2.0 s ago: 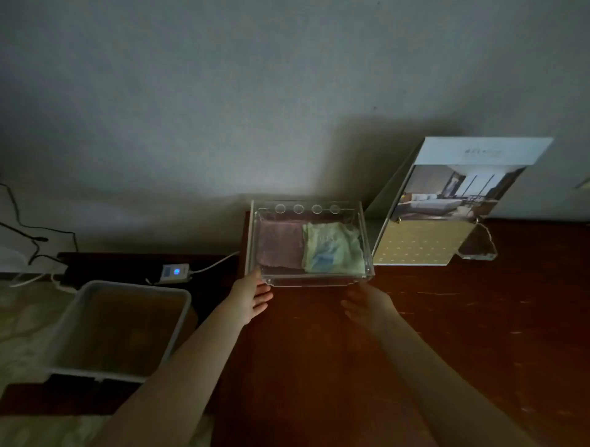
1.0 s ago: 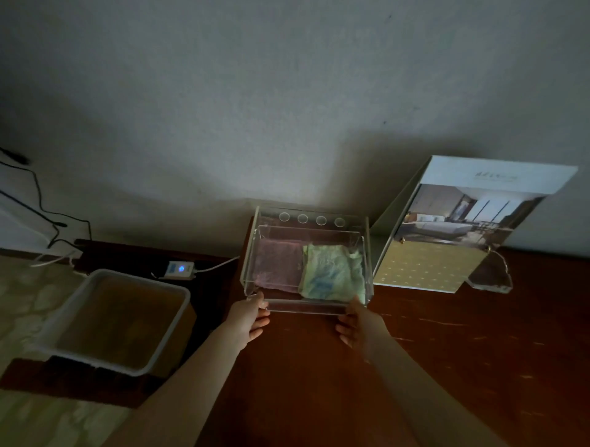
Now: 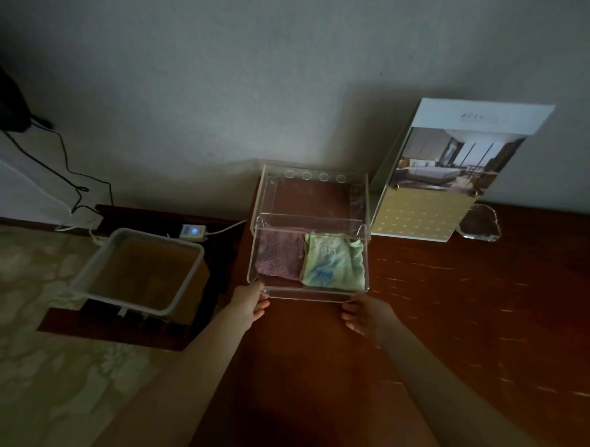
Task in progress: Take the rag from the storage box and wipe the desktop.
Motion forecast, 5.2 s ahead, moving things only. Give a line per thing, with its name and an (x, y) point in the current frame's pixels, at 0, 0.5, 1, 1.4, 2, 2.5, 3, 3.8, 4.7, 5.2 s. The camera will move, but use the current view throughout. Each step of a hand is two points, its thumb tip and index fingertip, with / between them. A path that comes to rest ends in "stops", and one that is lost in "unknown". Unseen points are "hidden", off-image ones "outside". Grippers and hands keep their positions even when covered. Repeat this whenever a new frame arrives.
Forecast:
pink cloth: (280, 254) (280, 254) (280, 254) (283, 253) (286, 239) (319, 275) (301, 271) (286, 261) (288, 256) (290, 204)
green and blue patterned rag: (334, 262) (334, 262) (334, 262) (332, 257) (333, 257) (333, 257) (333, 257) (333, 257) (348, 264) (364, 351)
left hand: (263, 285)/(259, 289) (265, 266)/(262, 265) (286, 263)/(287, 267) (285, 270)/(282, 250) (271, 234)/(272, 238) (322, 284)/(323, 288) (277, 246)/(294, 257) (265, 253)/(267, 236) (290, 268)/(290, 256) (254, 277)/(250, 281)
right hand: (352, 294)/(346, 300) (336, 278)/(336, 274) (329, 275)/(329, 274) (334, 272)/(334, 271) (333, 275)/(331, 271) (330, 275)/(324, 270) (323, 259)/(313, 254) (313, 270)/(306, 252) (390, 241)/(373, 242) (360, 299)/(355, 310)

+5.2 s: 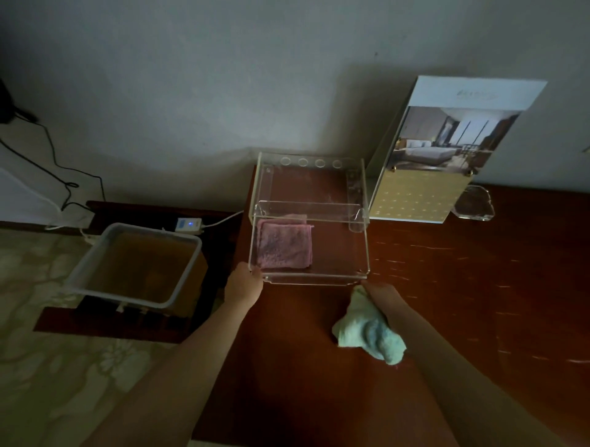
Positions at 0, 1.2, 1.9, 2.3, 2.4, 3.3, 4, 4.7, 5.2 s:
clear plastic drawer: (309, 244) (308, 195) stops
green and blue patterned rag: (368, 330) (337, 260) (374, 285) (415, 298) (372, 309) (380, 306) (326, 310) (388, 267) (327, 257)
left hand: (255, 265)/(251, 269) (269, 234)/(261, 215) (292, 259)/(292, 247) (294, 270)/(297, 262) (287, 273)/(291, 266) (245, 305)/(226, 285) (245, 313)/(217, 284) (248, 319)/(242, 246) (249, 318)/(244, 245)
right hand: (361, 281)/(357, 292) (340, 227)/(336, 225) (389, 263)/(397, 261) (421, 270)/(422, 271) (388, 283)/(385, 283) (357, 311)/(361, 280) (289, 328)/(289, 298) (361, 261)/(372, 241) (303, 260)/(312, 239)

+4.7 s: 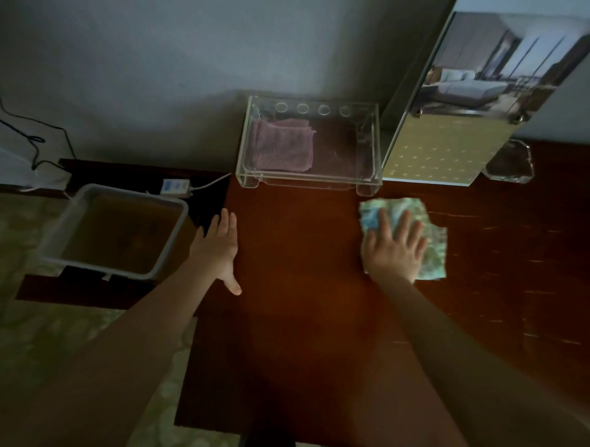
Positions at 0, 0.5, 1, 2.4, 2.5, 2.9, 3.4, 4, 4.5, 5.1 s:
green and blue patterned rag: (404, 238) (336, 229) (295, 227) (334, 277) (305, 293) (375, 312) (444, 347) (246, 362) (317, 366) (316, 372)
left hand: (237, 294)/(230, 212) (239, 293)/(232, 210) (239, 292)/(232, 209) (212, 271)/(218, 306) (209, 280)/(203, 315) (212, 323)/(197, 312) (198, 346)/(198, 318) (192, 342)/(202, 345) (197, 354)/(190, 370) (191, 331)/(191, 342)
right hand: (370, 229)/(384, 207) (302, 228)/(313, 204) (263, 234)/(274, 202) (299, 276)/(309, 247) (266, 299)/(274, 267) (350, 314)/(357, 284) (410, 343)/(421, 313) (204, 382)/(214, 339) (285, 373)/(304, 334) (279, 370)/(297, 335)

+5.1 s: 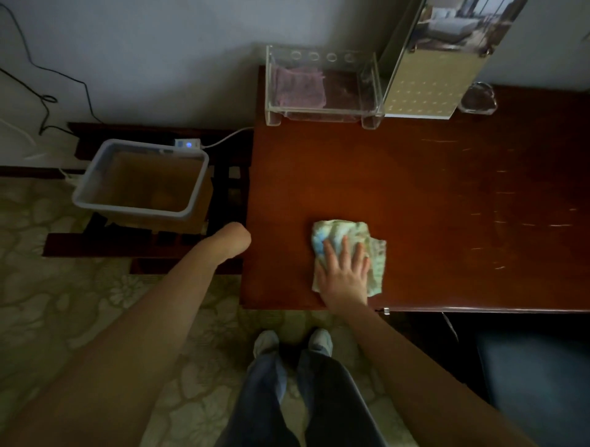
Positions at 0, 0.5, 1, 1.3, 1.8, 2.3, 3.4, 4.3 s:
green and blue patterned rag: (348, 256) (273, 268) (394, 259) (401, 265) (342, 270) (382, 259) (506, 243) (539, 229)
left hand: (241, 238)/(248, 239) (245, 237)/(250, 248) (252, 250)/(253, 252) (249, 251)/(252, 244) (255, 255)/(250, 249) (321, 240)/(310, 207) (405, 230)/(388, 201) (404, 234)/(389, 202)
right hand: (318, 258)/(328, 234) (245, 291)/(241, 265) (373, 262)/(384, 238) (372, 261)/(384, 244) (319, 281)/(329, 252) (375, 275)/(368, 244) (497, 256)/(478, 230) (520, 231)/(521, 221)

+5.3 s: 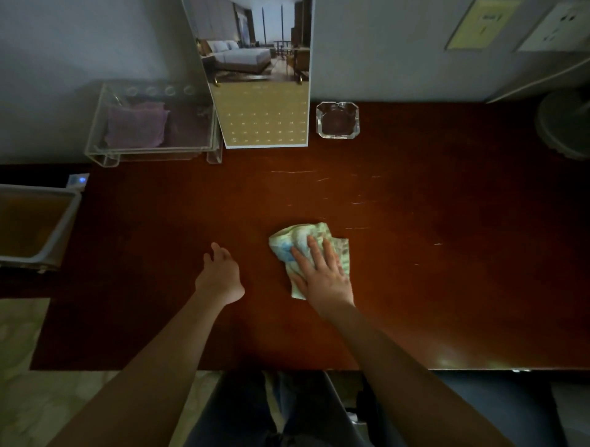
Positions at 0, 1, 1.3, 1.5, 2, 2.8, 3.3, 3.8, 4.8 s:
green and blue patterned rag: (312, 259) (353, 259) (284, 262) (284, 232) (399, 212) (307, 187) (350, 194) (263, 203) (438, 187)
left hand: (231, 284)/(222, 243) (233, 280)/(226, 250) (243, 246)/(226, 218) (246, 249)/(226, 200) (248, 250)/(230, 196) (248, 250)/(224, 196) (246, 252)/(224, 197) (247, 247)/(225, 197) (331, 229)/(310, 186)
right hand: (292, 271)/(296, 242) (328, 266)/(333, 238) (257, 276)/(253, 248) (261, 238)/(264, 211) (376, 201)/(392, 191) (288, 185)/(298, 170) (326, 189)/(337, 172) (242, 212)/(241, 187) (416, 186)/(427, 170)

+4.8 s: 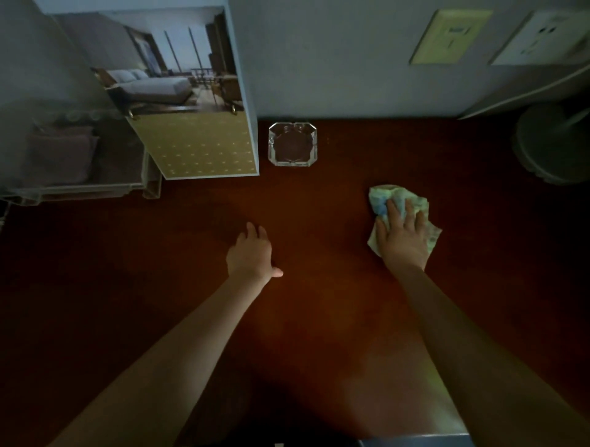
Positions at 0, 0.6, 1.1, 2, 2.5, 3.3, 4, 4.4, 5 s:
green and blue patterned rag: (403, 221) (396, 222) (349, 147) (347, 204) (345, 177) (168, 371) (129, 260) (22, 401) (52, 321)
left hand: (282, 273)/(260, 222) (280, 273)/(265, 196) (279, 271)/(264, 195) (279, 272)/(263, 195) (279, 272)/(265, 195) (56, 302)/(40, 279) outside outside outside
right hand: (378, 220)/(391, 200) (368, 221)/(376, 198) (329, 144)/(330, 126) (326, 208)/(325, 187) (323, 180)/(323, 162) (157, 420)/(130, 381) (103, 272)/(106, 244) (20, 437)/outside (45, 355)/(19, 335)

